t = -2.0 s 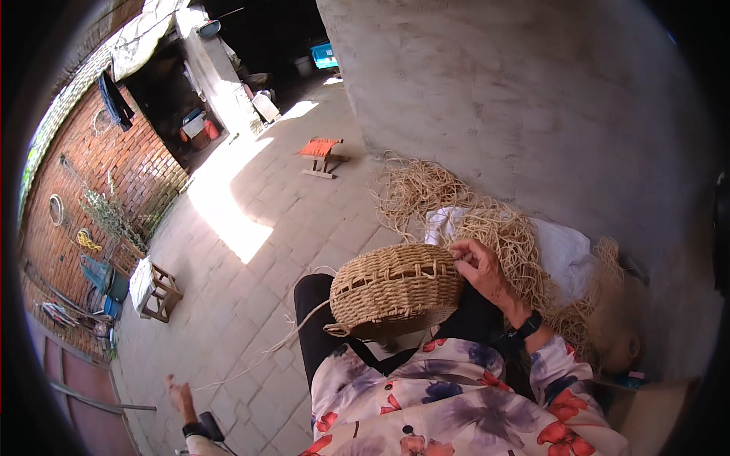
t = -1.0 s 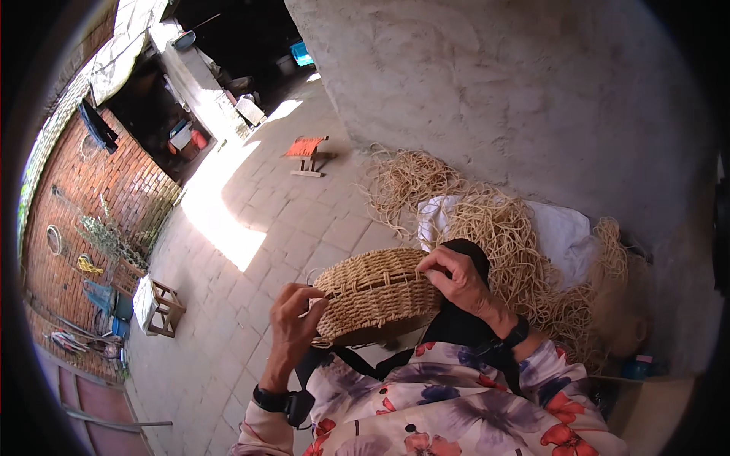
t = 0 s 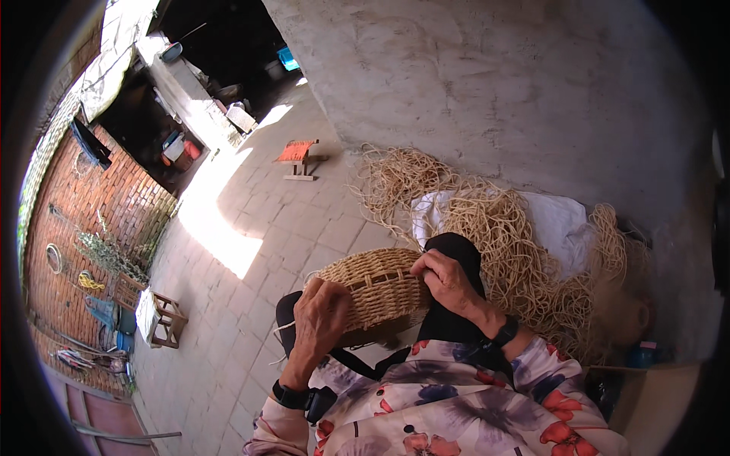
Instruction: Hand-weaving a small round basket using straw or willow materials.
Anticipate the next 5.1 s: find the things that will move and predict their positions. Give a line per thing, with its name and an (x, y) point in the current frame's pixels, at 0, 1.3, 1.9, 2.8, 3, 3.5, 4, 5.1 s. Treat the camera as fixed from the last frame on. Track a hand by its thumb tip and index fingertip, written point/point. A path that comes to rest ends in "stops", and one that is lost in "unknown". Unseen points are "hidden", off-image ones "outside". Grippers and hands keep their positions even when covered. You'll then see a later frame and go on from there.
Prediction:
round woven straw basket: (371, 294) (361, 312) (370, 308) (369, 308) (368, 308) (362, 312) (357, 316) (363, 314)
long straw weaving strand: (285, 326) (290, 352) (285, 352) (286, 349) (286, 349) (274, 356) (299, 318) (434, 263)
left hand: (345, 299)/(342, 295) (363, 345)/(361, 343) (334, 332)/(330, 330) (328, 334)/(329, 337) (329, 333)/(328, 335) (321, 329)/(318, 327) (298, 323)/(300, 329) (351, 305)/(355, 310)
right hand: (426, 273)/(418, 271) (418, 292)/(411, 291) (422, 279)/(412, 277) (410, 288)/(396, 290) (411, 287)/(400, 289) (388, 298)/(373, 298) (389, 299)/(384, 297) (386, 281)/(380, 267)

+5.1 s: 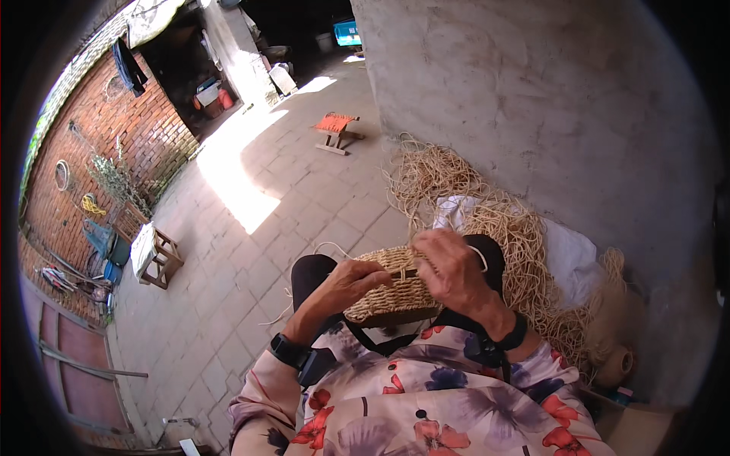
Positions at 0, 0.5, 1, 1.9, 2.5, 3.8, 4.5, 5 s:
long straw weaving strand: (476, 252) (472, 250) (469, 248) (459, 253) (460, 256) (394, 279) (385, 276) (402, 277)
left hand: (383, 276)/(383, 283) (396, 285)/(394, 284) (381, 276)/(382, 276) (387, 284)/(386, 278) (388, 281)/(388, 276) (366, 283)/(367, 279) (368, 279)/(367, 291) (363, 286)/(361, 281)
right hand: (426, 259)/(425, 244) (397, 280)/(405, 277) (408, 277)/(410, 273) (403, 283)/(395, 276) (403, 277)/(399, 263) (386, 281)/(385, 278) (388, 279)/(392, 277) (398, 276)/(399, 274)

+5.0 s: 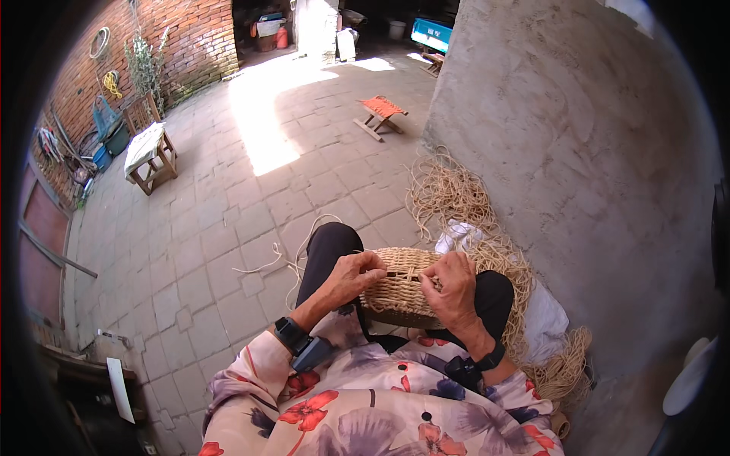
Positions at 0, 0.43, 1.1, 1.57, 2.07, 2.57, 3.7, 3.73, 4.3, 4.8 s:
round woven straw basket: (408, 286) (409, 286) (416, 285) (414, 286) (414, 280) (414, 280) (416, 280) (416, 280) (423, 280) (425, 279)
long straw weaving strand: (431, 280) (405, 276) (405, 272) (417, 289) (421, 286) (416, 285) (393, 279) (393, 279) (399, 285) (402, 283)
left hand: (385, 274)/(382, 269) (386, 279)/(386, 274) (397, 280)/(398, 275) (398, 282)/(401, 278) (402, 281)/(403, 276) (401, 284)/(397, 276) (375, 285)/(378, 280) (376, 285)/(379, 280) (389, 288)/(391, 284) (392, 287)/(394, 281)
right hand: (426, 278)/(431, 277) (411, 279)/(415, 278) (412, 284)/(411, 277) (409, 273)/(404, 263) (421, 269)/(417, 265) (421, 274)/(417, 267) (408, 284)/(409, 282) (408, 285)/(410, 283) (410, 296)/(409, 292) (415, 292)/(406, 279)

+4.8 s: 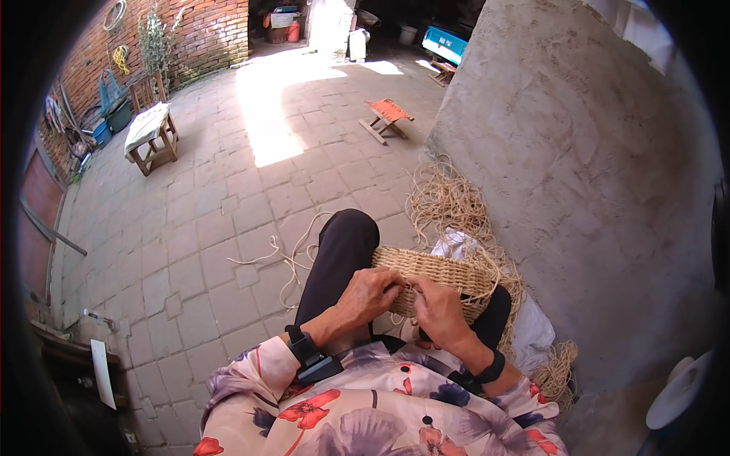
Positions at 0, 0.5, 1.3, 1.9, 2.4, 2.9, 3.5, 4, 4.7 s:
long straw weaving strand: (408, 285) (410, 288) (425, 278) (345, 246) (346, 270) (320, 253) (342, 246) (425, 285) (489, 319)
left hand: (398, 288)/(399, 282) (398, 285)/(401, 279) (410, 282)/(409, 275) (314, 242)/(315, 238) (335, 261)/(335, 250) (287, 249)/(281, 254) (323, 238)/(318, 241) (427, 330)/(447, 329) (421, 268)/(426, 262)
right hand: (421, 294)/(413, 281) (421, 287)/(414, 268) (438, 289)/(438, 269) (435, 308)/(438, 308) (431, 303)/(436, 305) (422, 301)/(428, 303) (477, 299)/(475, 307) (436, 277)/(431, 285) (533, 277)/(530, 270)

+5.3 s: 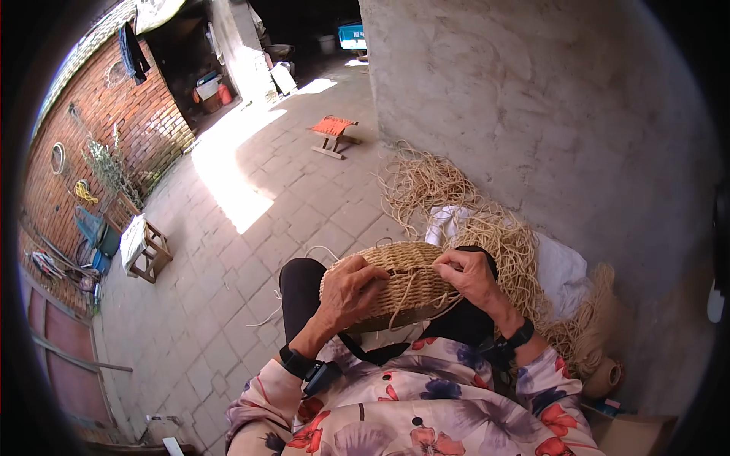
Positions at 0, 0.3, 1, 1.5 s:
long straw weaving strand: (428, 315) (404, 307) (395, 310) (394, 307)
right hand: (439, 267)/(437, 268) (428, 276)/(428, 275) (403, 281)/(400, 277) (409, 274)/(399, 272)

